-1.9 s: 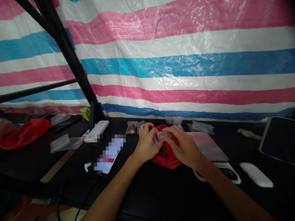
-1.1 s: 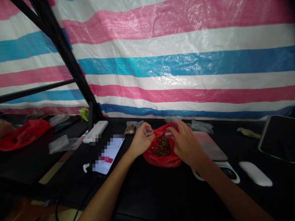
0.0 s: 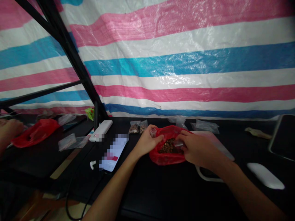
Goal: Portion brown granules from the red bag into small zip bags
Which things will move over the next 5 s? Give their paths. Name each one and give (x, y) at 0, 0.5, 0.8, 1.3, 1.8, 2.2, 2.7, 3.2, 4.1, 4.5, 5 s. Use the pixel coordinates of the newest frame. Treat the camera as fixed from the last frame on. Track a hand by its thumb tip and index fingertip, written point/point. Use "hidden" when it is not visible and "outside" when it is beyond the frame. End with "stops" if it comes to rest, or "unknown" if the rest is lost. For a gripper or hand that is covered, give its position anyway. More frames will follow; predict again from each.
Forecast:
red plastic bag of granules: (168, 147) (169, 150) (168, 146) (169, 147) (167, 146) (165, 145) (163, 143) (166, 146) stops
small clear plastic cup: (178, 143) (179, 147) (177, 140) (174, 142) (173, 141) (168, 143) (167, 137) (161, 135) (163, 137) (168, 135) (168, 142)
small clear zip bag: (153, 132) (151, 132) (149, 129) (153, 135) (154, 132) (153, 132) (150, 130) (158, 135) (159, 140) (155, 133) (157, 135)
left hand: (162, 136)/(159, 131) (157, 137)/(157, 131) (155, 131)/(155, 127) (158, 135)/(161, 134) (162, 137)/(161, 131) (162, 136)/(159, 130) (155, 130)/(155, 126) (164, 136)/(162, 130) (167, 138)/(163, 136) (160, 132)/(157, 132) (159, 136)/(160, 134)
right hand: (185, 147)/(177, 144) (186, 148)/(179, 146) (184, 142)/(174, 136) (180, 144)/(173, 140) (175, 145)/(170, 140) (170, 146)/(168, 141) (171, 140)/(167, 134) (170, 137)/(161, 131) (168, 138)/(162, 134) (173, 137)/(167, 134) (173, 145)/(165, 141)

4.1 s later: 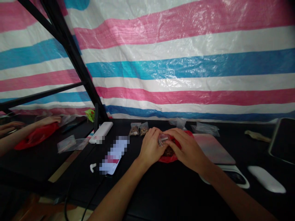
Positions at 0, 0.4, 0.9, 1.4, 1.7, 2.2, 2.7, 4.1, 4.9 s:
small clear plastic cup: (164, 139) (170, 137) (169, 144) (169, 146) (167, 151) stops
small clear zip bag: (160, 142) (156, 135) (158, 137) (152, 132) (152, 136) (143, 127) (145, 128) (164, 134) (162, 135)
left hand: (168, 140)/(164, 138) (161, 134)/(158, 134) (160, 138)/(162, 136) (163, 136)/(160, 133) (161, 141)/(162, 138) (148, 128)/(148, 126) (151, 126)/(149, 123) (170, 140)/(169, 133) (161, 140)/(164, 133)
right hand: (169, 140)/(163, 136) (174, 139)/(168, 136) (174, 147)/(166, 143) (172, 139)/(167, 128) (169, 144)/(168, 146) (167, 127)/(163, 127) (163, 125)/(161, 126) (172, 135)/(170, 128) (168, 137)/(169, 122)

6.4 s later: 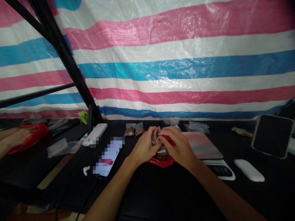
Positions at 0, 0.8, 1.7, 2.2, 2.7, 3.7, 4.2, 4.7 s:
small clear zip bag: (156, 137) (198, 143) (197, 144) (199, 144) (198, 142) (169, 137) (172, 136) (194, 139)
left hand: (163, 140)/(160, 131) (149, 138)/(150, 129) (131, 124)/(136, 126) (131, 125)/(136, 127) (132, 125)/(137, 128) stops
right hand: (162, 138)/(159, 137) (195, 137)/(191, 136) (203, 140)/(198, 131) (194, 149)/(190, 133) (193, 145)/(189, 133) (169, 138)/(161, 131) (168, 137)/(163, 129) (199, 142)/(189, 130)

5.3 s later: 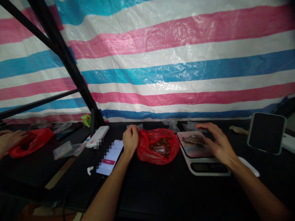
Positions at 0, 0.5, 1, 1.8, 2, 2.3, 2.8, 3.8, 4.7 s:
small clear zip bag: (193, 139) (193, 138) (192, 139) (168, 134) (168, 136) (169, 138) (169, 138) (197, 141) (196, 139)
right hand: (204, 137)/(196, 127) (200, 140)/(190, 128) (189, 140)/(187, 129) (169, 136)/(160, 125) (170, 137)/(160, 126) (169, 139)/(161, 128) (168, 139)/(160, 128) (199, 132)/(188, 124) (200, 139)/(187, 128)

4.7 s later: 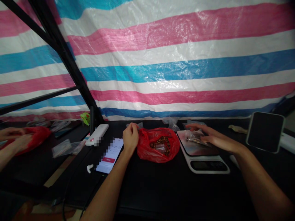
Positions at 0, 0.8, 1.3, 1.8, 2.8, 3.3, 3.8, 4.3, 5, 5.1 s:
small clear zip bag: (196, 138) (175, 127) (159, 138) (160, 138) (162, 137) (162, 138) (136, 126) (140, 127) stops
small clear zip bag: hidden hidden hidden hidden hidden hidden hidden (191, 124) (156, 129) (154, 133)
left hand: (134, 124)/(138, 129) (156, 134)/(157, 132) (158, 132)/(162, 131) (160, 134)/(162, 136) (162, 137)/(163, 137) (162, 138)/(163, 140) (136, 124)/(133, 121) (148, 131)/(150, 133) (154, 130)/(154, 126) (155, 130)/(155, 127)
right hand: (200, 138)/(187, 127) (176, 127)/(178, 118) (167, 134)/(165, 129) (168, 133)/(168, 135) (166, 134)/(166, 138) (164, 138)/(163, 139) (181, 125)/(177, 119) (195, 122)/(193, 128) (164, 144)/(156, 132) (162, 146)/(154, 137)

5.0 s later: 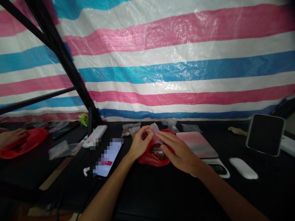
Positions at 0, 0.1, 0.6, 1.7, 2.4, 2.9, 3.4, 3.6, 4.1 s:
red plastic bag of granules: (156, 151) (156, 151) (156, 151) (163, 141) (161, 146) (161, 146) (161, 146) (161, 146) (158, 144)
small clear plastic cup: (159, 152) (159, 152) (157, 151) (164, 146) (163, 135) (159, 140) (157, 143) (158, 141) (164, 146)
small clear zip bag: (154, 132) (152, 135) (143, 132) (147, 139) (147, 134) (154, 142) (153, 144) (153, 144) (149, 142)
left hand: (152, 132)/(152, 128) (153, 132)/(154, 129) (143, 126)/(140, 126) (153, 143)/(154, 132) (151, 136)/(149, 122) (163, 146)/(159, 135) (164, 147)/(160, 141) (161, 144)/(158, 141) (153, 148)/(149, 141)
right hand: (162, 147)/(154, 135) (160, 150)/(151, 140) (162, 155)/(155, 145) (166, 151)/(161, 146) (166, 140)/(163, 133) (166, 143)/(156, 136) (163, 145)/(154, 136) (163, 143)/(159, 136) (170, 148)/(161, 144)

